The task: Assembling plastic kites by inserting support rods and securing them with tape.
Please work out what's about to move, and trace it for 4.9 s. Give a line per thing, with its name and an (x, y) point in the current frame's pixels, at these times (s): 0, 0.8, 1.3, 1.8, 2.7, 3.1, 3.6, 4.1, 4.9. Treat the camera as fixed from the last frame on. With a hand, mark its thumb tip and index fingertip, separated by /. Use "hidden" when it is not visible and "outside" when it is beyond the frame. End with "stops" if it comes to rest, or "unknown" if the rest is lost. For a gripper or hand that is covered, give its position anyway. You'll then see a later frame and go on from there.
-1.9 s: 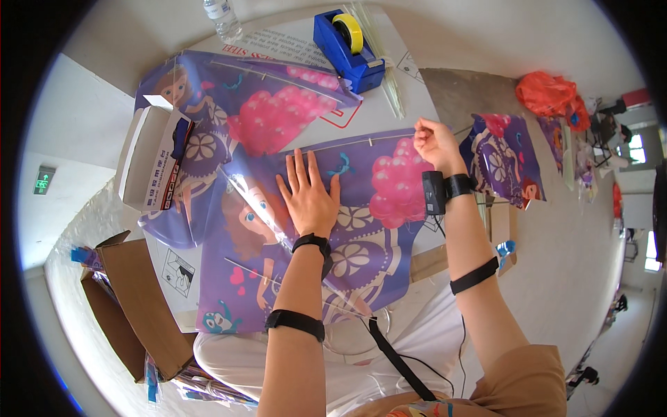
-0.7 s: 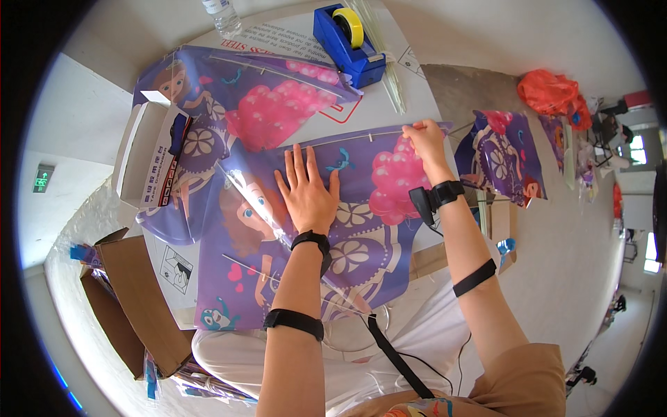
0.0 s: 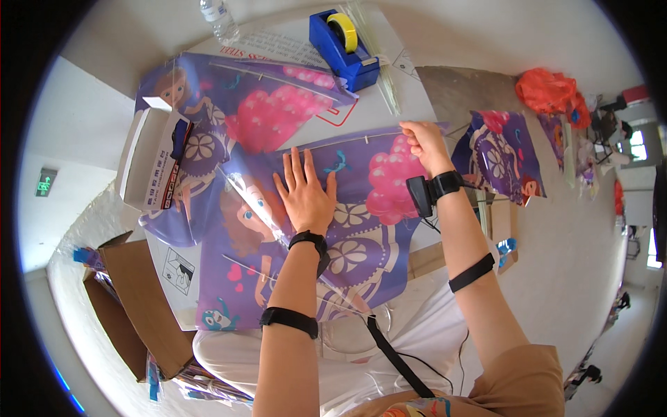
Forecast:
left hand: (329, 173)/(306, 151) (428, 241)/(419, 230) (442, 249)/(440, 243) (326, 170)/(318, 141) (333, 169)/(331, 135) (335, 168)/(333, 135) (338, 167)/(343, 138) (345, 174)/(349, 144) (361, 170)/(349, 138)
right hand: (403, 122)/(406, 127) (438, 251)/(451, 232) (454, 265)/(448, 249) (379, 172)/(375, 174) (348, 153)/(344, 156) (346, 151)/(343, 156) (365, 149)/(362, 152) (390, 60)/(390, 58) (364, 47)/(364, 55)

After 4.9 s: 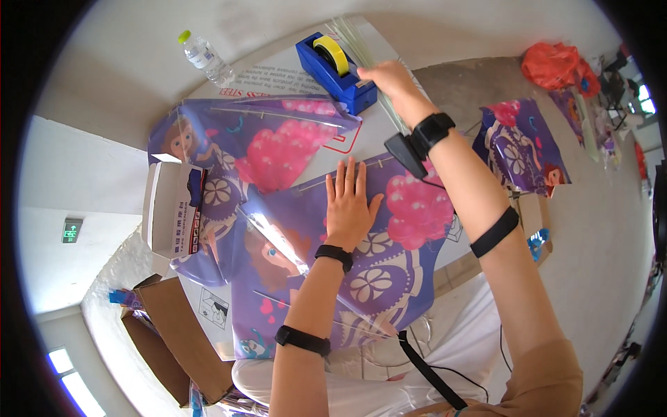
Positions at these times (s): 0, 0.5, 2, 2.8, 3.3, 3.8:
purple princess kite sheet: (349, 252) (349, 252) (349, 252) (349, 252) (349, 252) (329, 266)
right hand: (356, 67)/(359, 75) (372, 97)/(373, 102) (412, 148)/(424, 145) (402, 142)/(412, 146) (405, 154)/(419, 164) (393, 204)/(393, 181)

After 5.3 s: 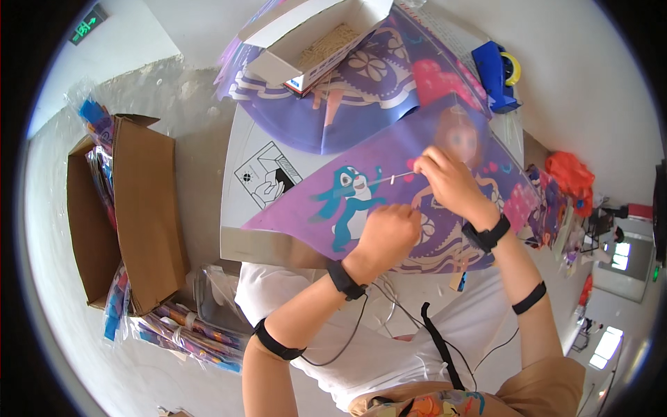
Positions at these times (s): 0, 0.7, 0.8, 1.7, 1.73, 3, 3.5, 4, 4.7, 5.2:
purple princess kite sheet: (438, 198) (391, 204) (382, 213) stops
thin white rod with connector: (409, 174) (334, 174) (332, 174) (327, 177) (328, 176) (339, 172) (338, 182) (337, 180) (336, 177) (332, 172)
left hand: (416, 226)/(409, 225) (369, 223)/(358, 228) (357, 219)/(353, 225) (344, 223)/(345, 221) (344, 223)/(345, 221) (330, 193)/(323, 183) (326, 190)/(325, 192) (320, 190)/(319, 191) (315, 186)/(317, 189) (358, 202)/(358, 196)
right hand: (429, 171)/(424, 168) (351, 170)/(344, 165) (354, 167)/(345, 165) (330, 186)/(320, 172) (330, 188)/(319, 173) (328, 181)/(327, 176) (343, 190)/(339, 184) (358, 177)/(353, 168) (359, 175)/(356, 165) (352, 170)/(350, 161)

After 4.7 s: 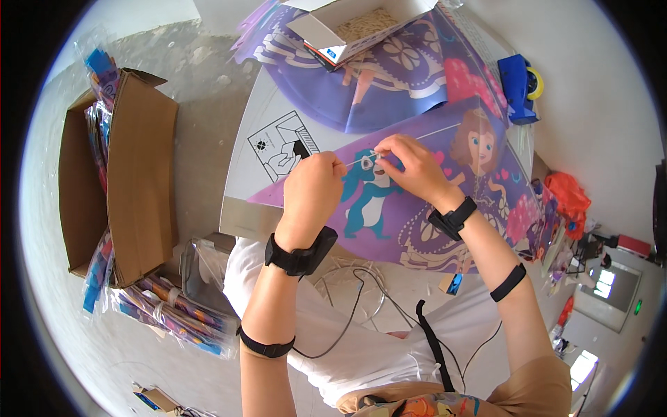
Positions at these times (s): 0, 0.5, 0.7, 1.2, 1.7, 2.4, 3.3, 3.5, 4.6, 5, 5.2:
left hand: (337, 166)/(337, 170) (378, 188)/(378, 182) (370, 194)/(371, 190) (364, 195)/(368, 190) stops
right hand: (383, 161)/(382, 150) (375, 155)/(375, 145) (370, 157)/(370, 147) (367, 159)/(365, 149) (366, 159)/(365, 148) (367, 161)/(363, 147) (368, 155)/(368, 149) (367, 153)/(367, 147) (383, 148)/(383, 141) stops

